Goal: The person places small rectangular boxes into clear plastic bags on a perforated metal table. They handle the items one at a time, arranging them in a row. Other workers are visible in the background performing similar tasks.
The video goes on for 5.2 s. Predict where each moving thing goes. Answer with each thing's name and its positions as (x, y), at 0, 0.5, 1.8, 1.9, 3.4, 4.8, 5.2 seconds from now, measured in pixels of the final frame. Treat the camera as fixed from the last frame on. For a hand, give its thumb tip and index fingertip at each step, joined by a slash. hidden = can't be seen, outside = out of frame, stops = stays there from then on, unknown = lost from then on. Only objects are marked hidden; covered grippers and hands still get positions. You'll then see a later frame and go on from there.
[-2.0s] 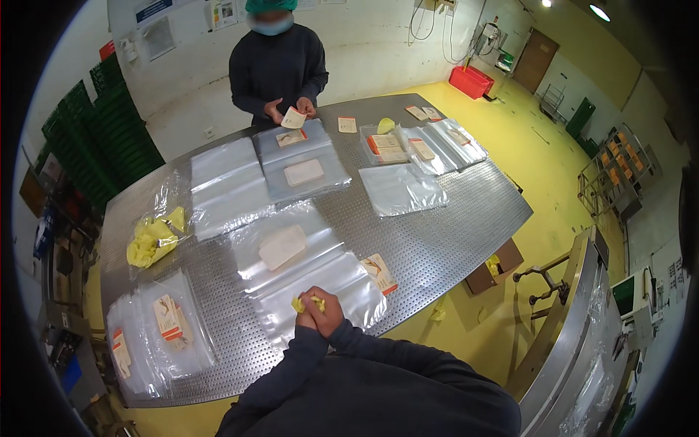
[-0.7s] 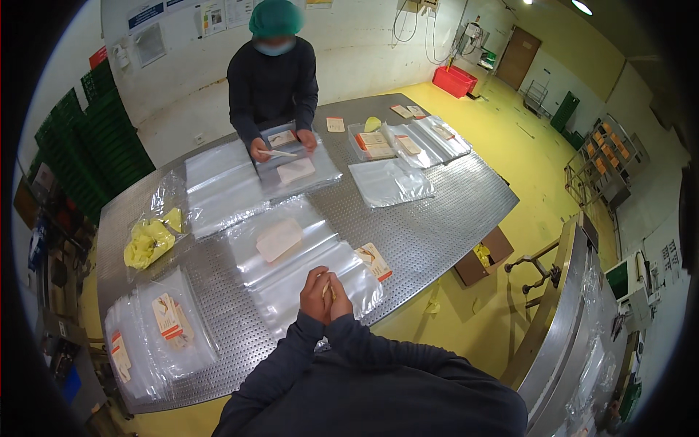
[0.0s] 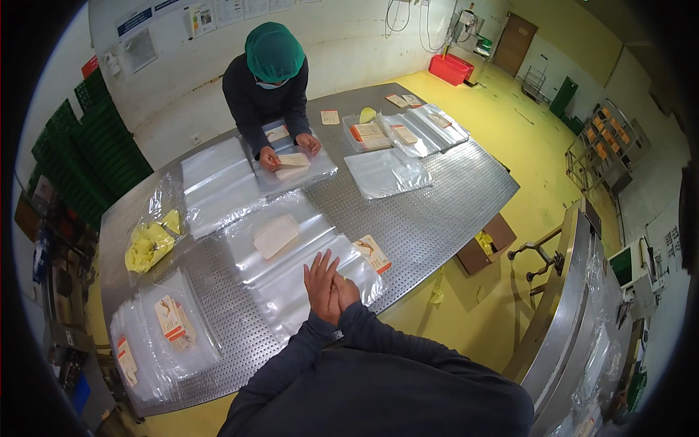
crumpled yellow backing paper: (346, 288) (361, 288) hidden hidden hidden hidden hidden
cream and orange product label: (371, 255) (371, 255) (371, 255) (371, 255) (382, 241) (284, 286) (298, 283)
left hand: (336, 284)/(335, 260) (359, 271)/(361, 249) (323, 300)/(324, 303) (321, 302)/(322, 306) (313, 318)/(306, 301) (306, 292)/(301, 290) (310, 290)/(290, 281)
right hand: (333, 269)/(323, 276) (364, 269)/(346, 267) (415, 262)/(422, 257) (406, 262)/(413, 257) (383, 248)/(382, 246) (316, 293)/(315, 294) (315, 294)/(316, 294)

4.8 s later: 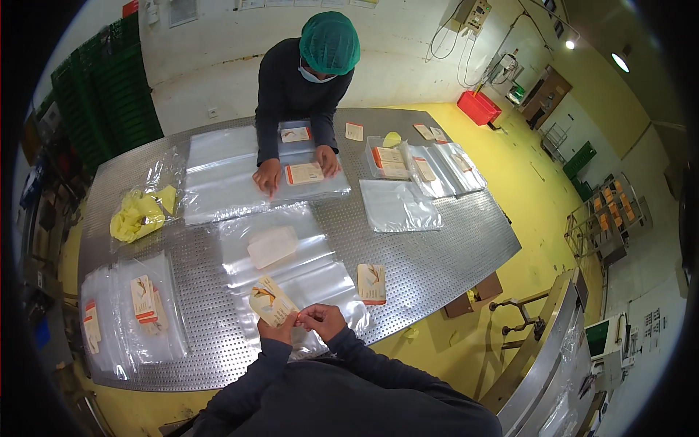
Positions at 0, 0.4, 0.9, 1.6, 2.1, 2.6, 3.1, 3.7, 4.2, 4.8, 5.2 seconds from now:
cream and orange product label: (272, 303) (287, 303) (280, 297) (297, 317) (336, 281) (213, 306) (289, 314) (312, 315) (308, 316) stops
yellow backing sheet: hidden hidden hidden hidden hidden (420, 255) (345, 231) stops
left hand: (293, 314)/(288, 311) (297, 314)/(279, 300) (293, 314)/(261, 289) (294, 317)/(292, 316) (272, 321)/(270, 314) (202, 328)/(203, 329) (272, 339)/(271, 332) (285, 328)/(277, 305) (292, 331)/(285, 308) stops
right hand: (303, 318)/(301, 317) (301, 317)/(302, 317) (303, 317)/(301, 318) (299, 323)/(301, 322) (328, 299)/(328, 300) (413, 270)/(412, 267) (325, 301)/(322, 296) (335, 302)/(335, 300) (333, 304)/(334, 302) (328, 317)/(320, 302) (337, 323)/(337, 316)

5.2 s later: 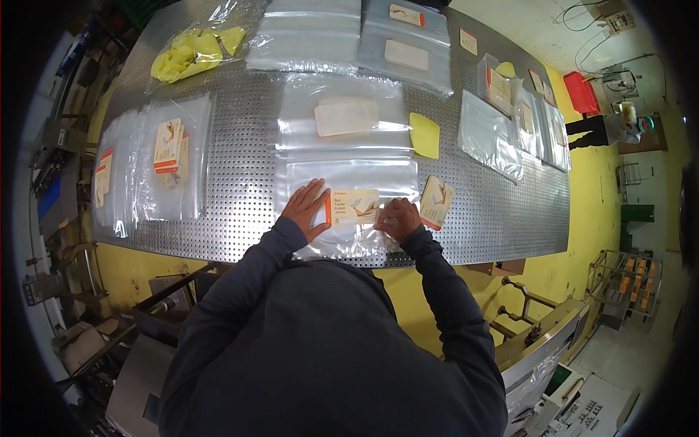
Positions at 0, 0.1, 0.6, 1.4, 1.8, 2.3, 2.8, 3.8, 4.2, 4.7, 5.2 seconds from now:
cream and orange product label: (353, 206) (353, 207) (352, 203) (348, 114) stops
clear plastic bag: (352, 209) (351, 209) (345, 205) (345, 112) stops
cream and orange product label: (436, 202) (436, 202) (436, 202) (434, 205) (436, 208) (359, 181) (347, 180) (380, 197) (392, 190) (385, 178) (399, 197)
left hand: (329, 223)/(329, 191) (325, 220)/(326, 197) (302, 221)/(303, 208) (290, 110)/(284, 97) (347, 205)/(346, 180) (365, 200)/(363, 188) (359, 210)/(349, 184) (383, 220)/(370, 206) (393, 215)/(379, 200) (385, 205)/(368, 183) (388, 210)/(387, 202)
right hand: (380, 228)/(384, 220) (379, 222)/(384, 219) (382, 203)/(385, 208) (432, 213)/(447, 213) (448, 212)/(449, 217) (377, 208)/(379, 208) (368, 217)/(366, 215) (379, 221)/(381, 222) (390, 218)/(390, 219) (389, 210)/(385, 209) (387, 215)/(385, 214)

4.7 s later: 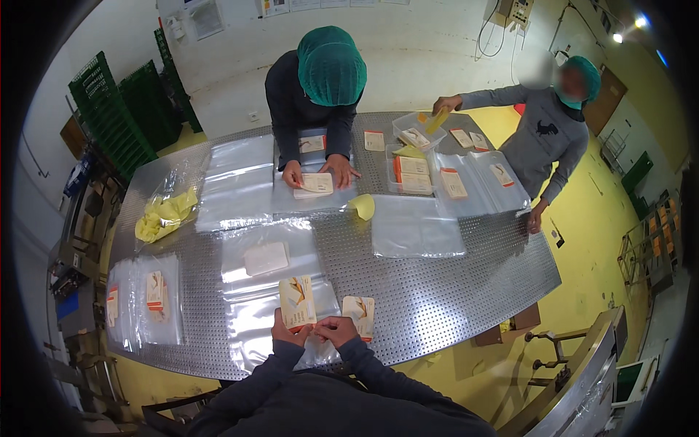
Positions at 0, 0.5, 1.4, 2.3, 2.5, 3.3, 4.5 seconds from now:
cream and orange product label: (297, 304) (315, 316) (280, 291) (291, 331) (288, 331) (282, 335) (290, 331)
left hand: (309, 325)/(291, 310) (312, 329)/(310, 322) (270, 308)/(270, 306) (269, 334)/(264, 318) (273, 336)/(265, 318) (291, 356)/(273, 319) (284, 346)/(267, 317)
right hand: (316, 328)/(316, 328) (319, 332)/(318, 331) (352, 274)/(354, 265) (323, 329)/(324, 324) (323, 329)/(325, 324) (322, 327)/(320, 320) (327, 329)/(328, 326)

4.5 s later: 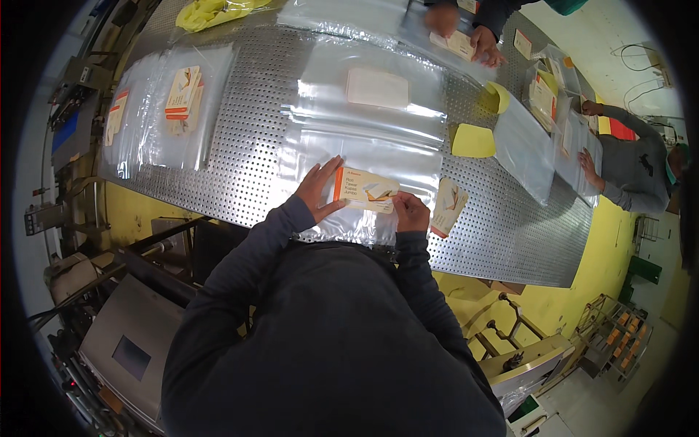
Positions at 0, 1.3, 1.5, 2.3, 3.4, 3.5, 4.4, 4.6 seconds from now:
cream and orange product label: (367, 190) (365, 189) (367, 182) (379, 89) stops
clear plastic bag: (362, 189) (364, 189) (365, 185) (377, 87) stops
cream and orange product label: (449, 208) (449, 208) (449, 208) (445, 206) (380, 167) (380, 168) (389, 185) (390, 183)
left hand: (344, 203)/(339, 160) (334, 202)/(348, 175) (318, 208)/(335, 175) (367, 149)/(373, 123) (391, 197)/(388, 183) (391, 197)/(387, 184) (392, 204)/(388, 181) (391, 204)/(387, 181)
right hand: (396, 199)/(397, 195) (398, 211)/(403, 208) (412, 190)/(409, 198) (447, 223)/(451, 226) (400, 203)/(395, 201) (399, 203)/(394, 201) (392, 206)/(390, 205) (393, 209)/(390, 206)

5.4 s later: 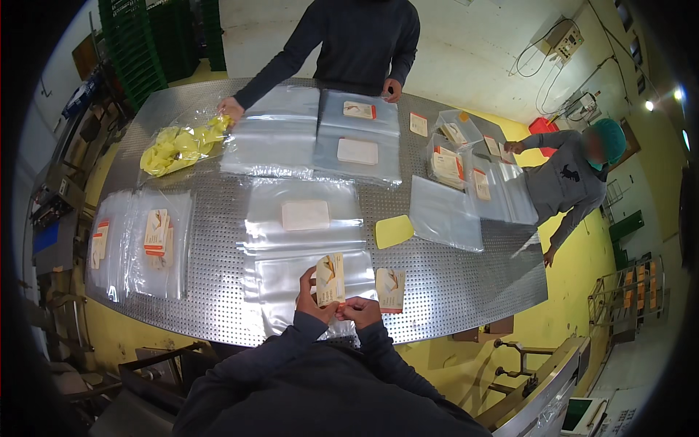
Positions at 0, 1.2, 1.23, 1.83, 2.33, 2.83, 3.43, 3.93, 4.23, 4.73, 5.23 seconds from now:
yellow backing sheet: (394, 231) (394, 231) (394, 231) (394, 231) (394, 231) (394, 231) (394, 231) (394, 231) (394, 231) (417, 282) (432, 287)
cream and orange product label: (330, 281) (332, 271) (332, 271) (330, 270) (335, 272) (328, 287) (293, 255) (300, 271) (309, 271) (310, 276) (302, 261)
yellow backing sheet: hidden hidden hidden hidden hidden (355, 291) (472, 268) (472, 268) (468, 265) (444, 291) (444, 283)
left hand: (337, 302)/(315, 268) (331, 298)/(334, 292) (331, 298)/(334, 292) (331, 298)/(334, 291) (335, 301)/(337, 295) (307, 278)/(307, 278) (271, 280)/(272, 275) (275, 285)/(277, 283) (282, 285)/(283, 283) stops
right hand: (342, 306)/(340, 305) (341, 303)/(339, 302) (341, 303)/(339, 302) (339, 303)/(337, 302) (340, 303)/(338, 301) (370, 291)/(369, 292) (413, 250)/(418, 245) (447, 279)/(459, 277) (458, 277)/(466, 273) (414, 281)/(428, 275) (442, 273)/(442, 268)

